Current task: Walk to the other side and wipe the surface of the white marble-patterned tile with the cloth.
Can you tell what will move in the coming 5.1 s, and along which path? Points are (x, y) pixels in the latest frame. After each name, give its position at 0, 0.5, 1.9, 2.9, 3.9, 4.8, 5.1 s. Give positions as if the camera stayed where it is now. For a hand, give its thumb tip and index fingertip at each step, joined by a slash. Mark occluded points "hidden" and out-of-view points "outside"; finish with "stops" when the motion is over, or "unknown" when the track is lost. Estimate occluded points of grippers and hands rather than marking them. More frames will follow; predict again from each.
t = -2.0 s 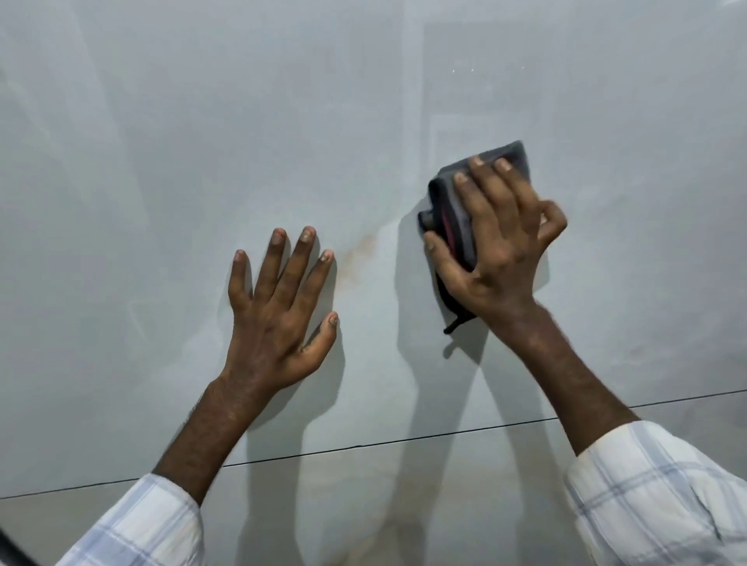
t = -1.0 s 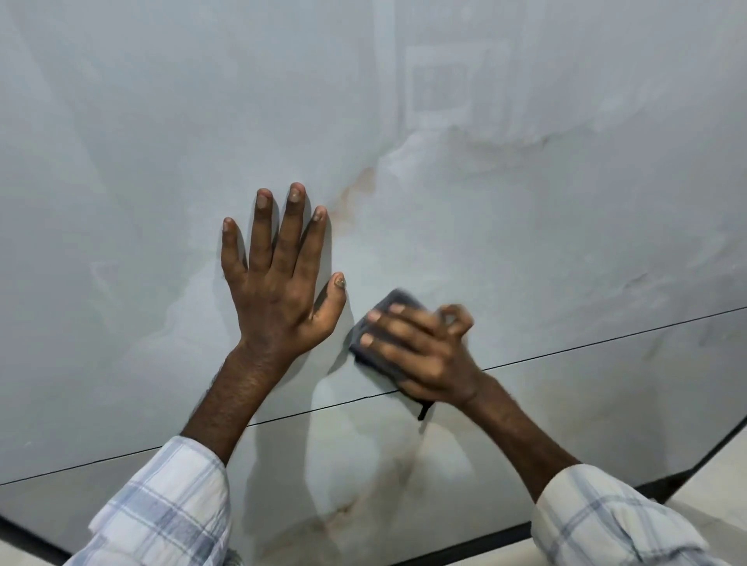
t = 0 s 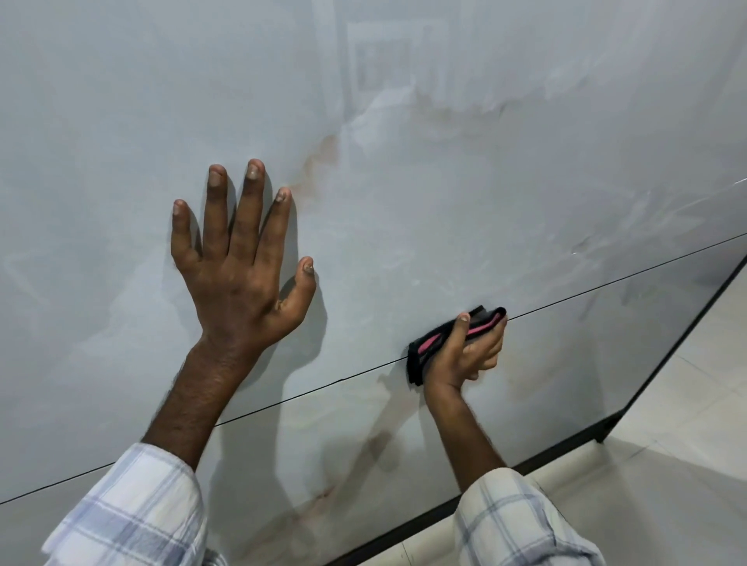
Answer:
folded grey and pink cloth: (453, 341) (382, 311) (525, 207) outside outside outside outside
left hand: (295, 246)/(267, 181) (296, 247)/(270, 180) (418, 189)/(403, 119) (405, 55)/outside outside outside outside
right hand: (460, 310)/(495, 303) (369, 319)/(350, 288) (484, 207)/(489, 180) outside outside unknown

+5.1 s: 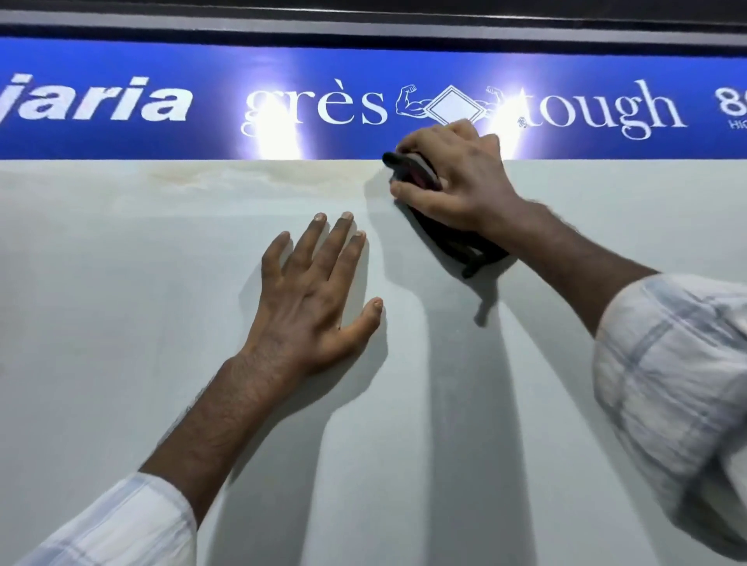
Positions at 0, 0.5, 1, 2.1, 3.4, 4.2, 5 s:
folded grey and pink cloth: (446, 208) (497, 204) (501, 237) (540, 333) (616, 512) outside outside
left hand: (371, 294)/(351, 233) (384, 302)/(370, 242) (430, 336)/(412, 263) (447, 438)/(444, 358) (460, 528)/(467, 444) outside outside
right hand: (401, 180)/(407, 154) (442, 194)/(444, 161) (455, 245)/(440, 206) (495, 352)/(483, 299) (565, 517)/(551, 453) outside outside

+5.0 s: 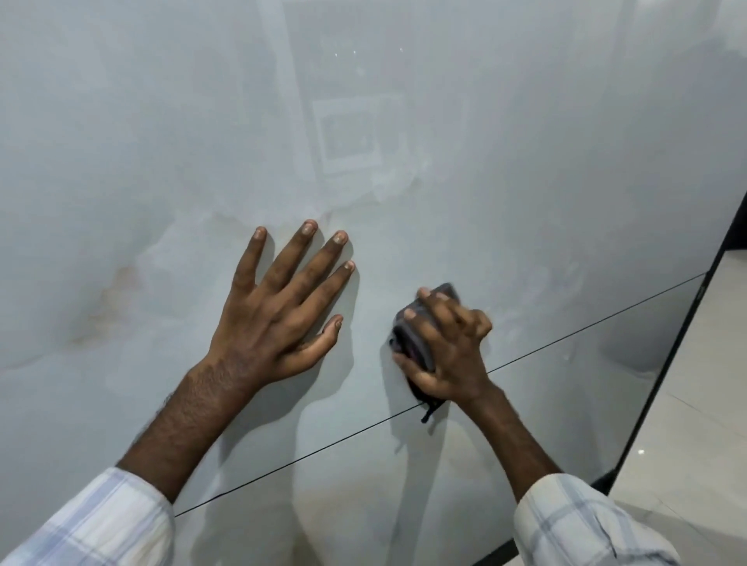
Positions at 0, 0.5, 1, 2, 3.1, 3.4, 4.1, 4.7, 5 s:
folded grey and pink cloth: (427, 344) (453, 388) (385, 360) (535, 272) (545, 192) (546, 158) (555, 68) (532, 19) outside
left hand: (330, 303)/(336, 249) (333, 309)/(337, 270) (334, 315)/(337, 276) (432, 262)/(425, 218) (428, 203)/(417, 137) (426, 202)/(421, 134) (419, 115)/(407, 23) outside outside
right hand: (399, 344)/(410, 302) (476, 357)/(492, 363) (357, 348)/(387, 305) (501, 269)/(521, 239) (503, 200)/(512, 168) (518, 149)/(529, 111) (508, 73)/(516, 23) (502, 2)/outside outside

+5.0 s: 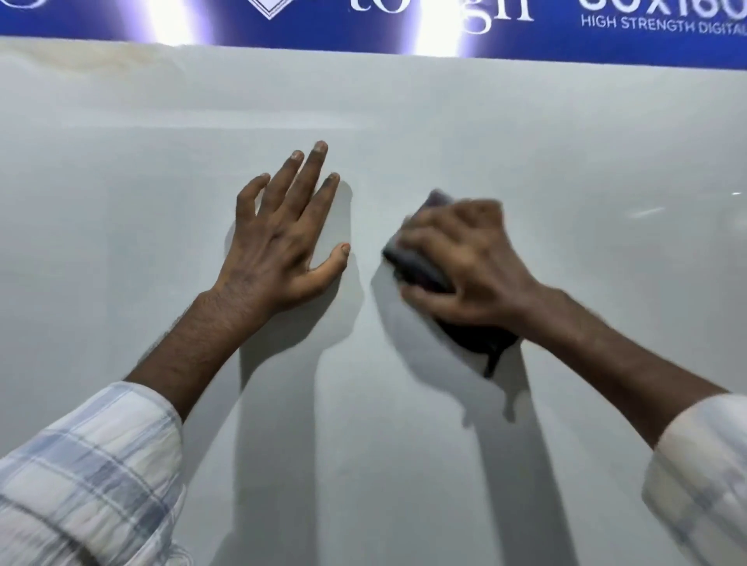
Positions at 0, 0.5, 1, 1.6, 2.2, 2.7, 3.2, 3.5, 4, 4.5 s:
folded grey and pink cloth: (447, 274) (446, 216) (409, 85) (392, 110) (416, 85) (446, 92) (480, 99) (447, 136) (528, 111) (568, 112)
left hand: (338, 240)/(321, 175) (342, 198)/(324, 132) (341, 198)/(324, 134) (340, 198)/(323, 135) (343, 200)/(325, 137) (346, 207)/(326, 140) (342, 202)/(335, 147) (402, 205)/(390, 136) (453, 242)/(435, 177) (453, 240)/(434, 177)
right hand: (403, 274)/(406, 236) (407, 208)/(407, 169) (357, 58)/(377, 36) (344, 116)/(334, 52) (383, 45)/(404, 29) (401, 57)/(414, 32) (446, 64)/(459, 24) (417, 137)/(411, 76) (497, 117)/(485, 58) (532, 108)/(543, 50)

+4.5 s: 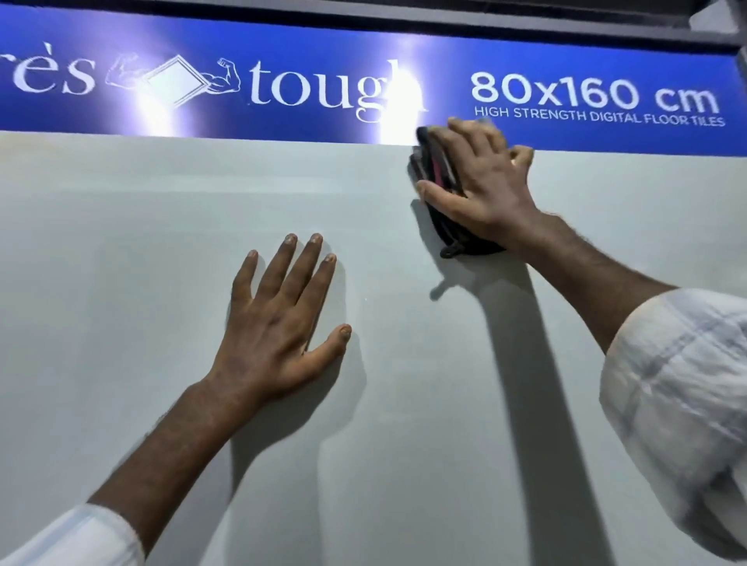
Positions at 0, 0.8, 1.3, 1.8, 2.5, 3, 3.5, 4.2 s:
folded grey and pink cloth: (458, 193) (464, 297) (435, 495) (467, 565) outside outside outside outside
left hand: (337, 319)/(321, 254) (332, 485)/(327, 399) outside/(339, 474) outside/(341, 531) outside outside outside outside
right hand: (418, 189)/(430, 137) (420, 324)/(435, 257) (412, 524)/(400, 446) outside/(439, 497) outside outside outside outside

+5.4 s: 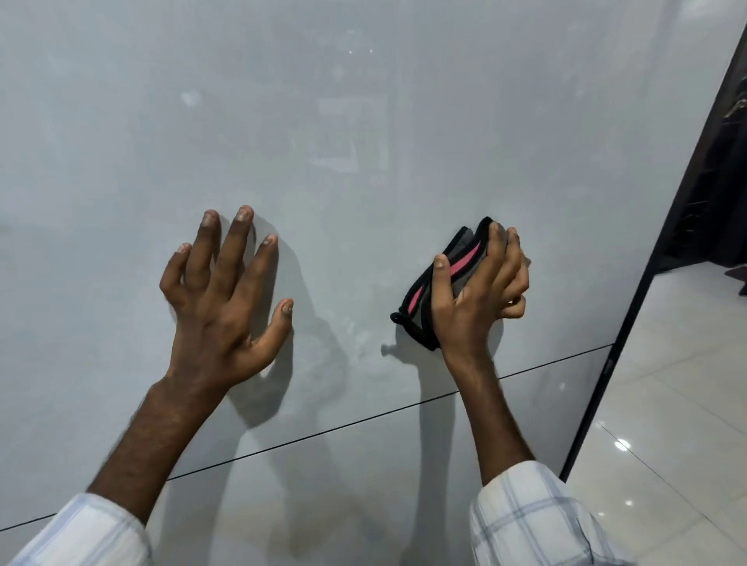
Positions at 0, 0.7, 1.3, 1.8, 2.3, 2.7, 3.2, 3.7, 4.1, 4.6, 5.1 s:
folded grey and pink cloth: (453, 282) (465, 171) (401, 113) (365, 44) outside outside outside outside outside outside outside
left hand: (279, 290)/(261, 232) (226, 204)/(186, 118) (219, 91)/outside outside outside outside outside outside outside outside outside
right hand: (440, 256)/(488, 225) (441, 135)/(492, 87) (341, 112)/(331, 45) (319, 66)/(286, 3) outside outside outside outside outside outside outside

